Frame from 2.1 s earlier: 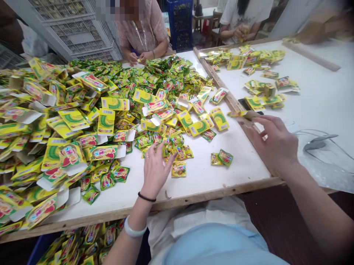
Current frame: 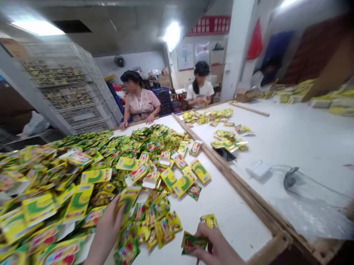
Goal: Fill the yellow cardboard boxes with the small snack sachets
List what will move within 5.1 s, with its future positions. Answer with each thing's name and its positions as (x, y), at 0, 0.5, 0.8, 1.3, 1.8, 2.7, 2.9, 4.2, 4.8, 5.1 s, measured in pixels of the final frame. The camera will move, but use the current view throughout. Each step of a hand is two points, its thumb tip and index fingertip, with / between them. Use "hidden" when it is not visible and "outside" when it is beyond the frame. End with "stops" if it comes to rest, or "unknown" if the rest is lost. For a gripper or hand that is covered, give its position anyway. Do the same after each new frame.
green snack sachet: (192, 243) (185, 232) (168, 225) (178, 262) hidden hidden hidden hidden hidden hidden
yellow cardboard box: (127, 202) (155, 249) (160, 264) outside (183, 264) hidden hidden hidden hidden hidden
yellow snack sachet: (209, 222) (209, 222) (209, 222) (209, 222) (209, 222) (214, 217) (218, 218) (206, 189) (185, 232) hidden
green snack sachet: (194, 191) (194, 191) (194, 191) (194, 191) (194, 191) (201, 199) (203, 202) hidden hidden hidden
yellow cardboard box: (184, 184) (184, 184) (184, 184) (184, 184) (184, 184) (185, 183) (184, 187) (182, 219) (179, 251) (180, 244)
left hand: (127, 204)/(128, 196) (163, 246)/(170, 233) (181, 259)/(178, 258) outside/(191, 264) outside/(195, 250) (196, 196)/(200, 190) (198, 197)/(202, 195) (191, 204)/(191, 201) (204, 259)/(197, 241) outside/(196, 239)
right hand: (194, 254)/(197, 248) (184, 242)/(185, 235) (175, 227)/(172, 215) (188, 264)/(183, 260) outside (211, 216)/(216, 214) (214, 219)/(215, 219) (203, 186)/(203, 183) (189, 230)/(189, 241) unknown

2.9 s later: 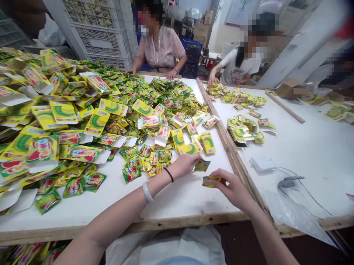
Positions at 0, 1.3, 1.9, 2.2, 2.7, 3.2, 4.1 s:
yellow snack sachet: (211, 181) (212, 157) (183, 178) hidden hidden hidden hidden
yellow cardboard box: (188, 149) (181, 169) (175, 187) (176, 183) (179, 186) hidden hidden
bunch of yellow sachets: hidden hidden hidden hidden hidden (164, 171) (170, 164)
left hand: (199, 160)/(202, 161) (195, 162)/(195, 160) (195, 199)/(192, 187) (187, 203)/(188, 186) (190, 210)/(187, 165) (150, 159)/(153, 154) (169, 158)/(171, 159)
right hand: (210, 180)/(209, 181) (214, 152)/(213, 151) (190, 178)/(186, 184) unknown

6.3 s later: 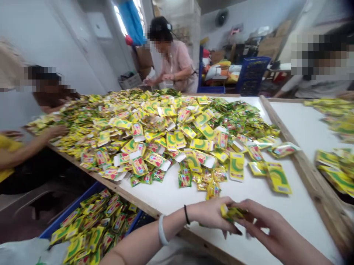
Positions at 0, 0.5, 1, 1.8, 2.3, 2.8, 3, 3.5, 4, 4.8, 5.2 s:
yellow cardboard box: (227, 213) (243, 233) hidden hidden hidden hidden hidden hidden hidden hidden hidden
bunch of green and yellow sachets: hidden hidden (207, 210) (203, 193) (232, 199) (245, 183) (246, 177) (230, 194) hidden hidden hidden
yellow cardboard box: hidden hidden hidden hidden hidden (200, 188) (215, 200) (211, 209) (210, 222) hidden hidden
left hand: (242, 242)/(242, 225) (248, 245)/(246, 197) (210, 216)/(211, 213) (201, 188)/(204, 185) (201, 163)/(190, 152) (211, 181)/(209, 173) (230, 202)/(230, 194) (235, 225)/(230, 212) (232, 244)/(234, 218) (186, 173)/(186, 178) (209, 178)/(212, 181)
right hand: (241, 220)/(233, 216) (267, 227)/(258, 230) (204, 189)/(202, 181) (211, 197)/(212, 193) (233, 196)/(229, 193) (252, 185)/(252, 180) (250, 181)/(250, 174) (237, 197)/(227, 195) (230, 225)/(222, 223) (212, 177)/(210, 177) (218, 185)/(220, 179)

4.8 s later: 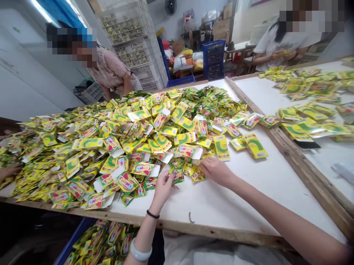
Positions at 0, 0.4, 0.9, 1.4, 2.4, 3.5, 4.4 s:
bunch of yellow sachets: (195, 172) (197, 173) (226, 170) (215, 172) hidden hidden hidden
yellow cardboard box: (190, 152) (190, 152) (191, 146) (204, 190) hidden hidden hidden
bunch of yellow sachets: hidden hidden hidden hidden (200, 173) (209, 174) (218, 176)
yellow cardboard box: hidden hidden hidden (194, 152) (194, 152) (194, 152) (204, 159)
left hand: (176, 173)/(177, 176) (197, 171)/(201, 171) (193, 153)/(191, 146) (226, 197)/(218, 190) (180, 165)/(185, 162) (212, 180)/(211, 178) (211, 160)/(205, 151)
right hand: (201, 167)/(199, 167) (206, 174)/(207, 166) (233, 171)/(232, 174) (224, 177)/(217, 173) (236, 150)/(241, 149) (215, 174)/(216, 170) (219, 178)/(215, 177)

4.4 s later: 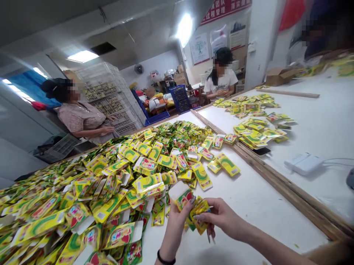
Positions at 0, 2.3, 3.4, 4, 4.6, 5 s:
heap of green and yellow sachets: (180, 138) (195, 145) (213, 166) stops
yellow cardboard box: hidden hidden (256, 178) (264, 132) hidden hidden
bunch of green and yellow sachets: hidden hidden hidden hidden (247, 201) (238, 200)
left hand: (189, 198)/(184, 188) (204, 129)/(202, 131) (230, 191)/(235, 178) outside/(239, 258) (221, 190)/(223, 179) (225, 194)/(231, 193)
right hand: (199, 216)/(198, 216) (205, 143)/(210, 144) (254, 188)/(258, 167) (263, 150)/(274, 129) (249, 191)/(244, 191) (250, 194)/(244, 191)

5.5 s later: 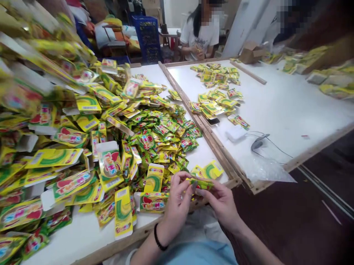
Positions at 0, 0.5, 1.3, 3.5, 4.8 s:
bunch of green and yellow sachets: (199, 184) (219, 188) (198, 144) hidden hidden
left hand: (192, 185)/(197, 183) (208, 178)/(212, 171) unknown
right hand: (202, 189)/(199, 177) (224, 185)/(219, 184) (196, 151)/(193, 148) (161, 146)/(155, 132) (201, 170)/(205, 172)

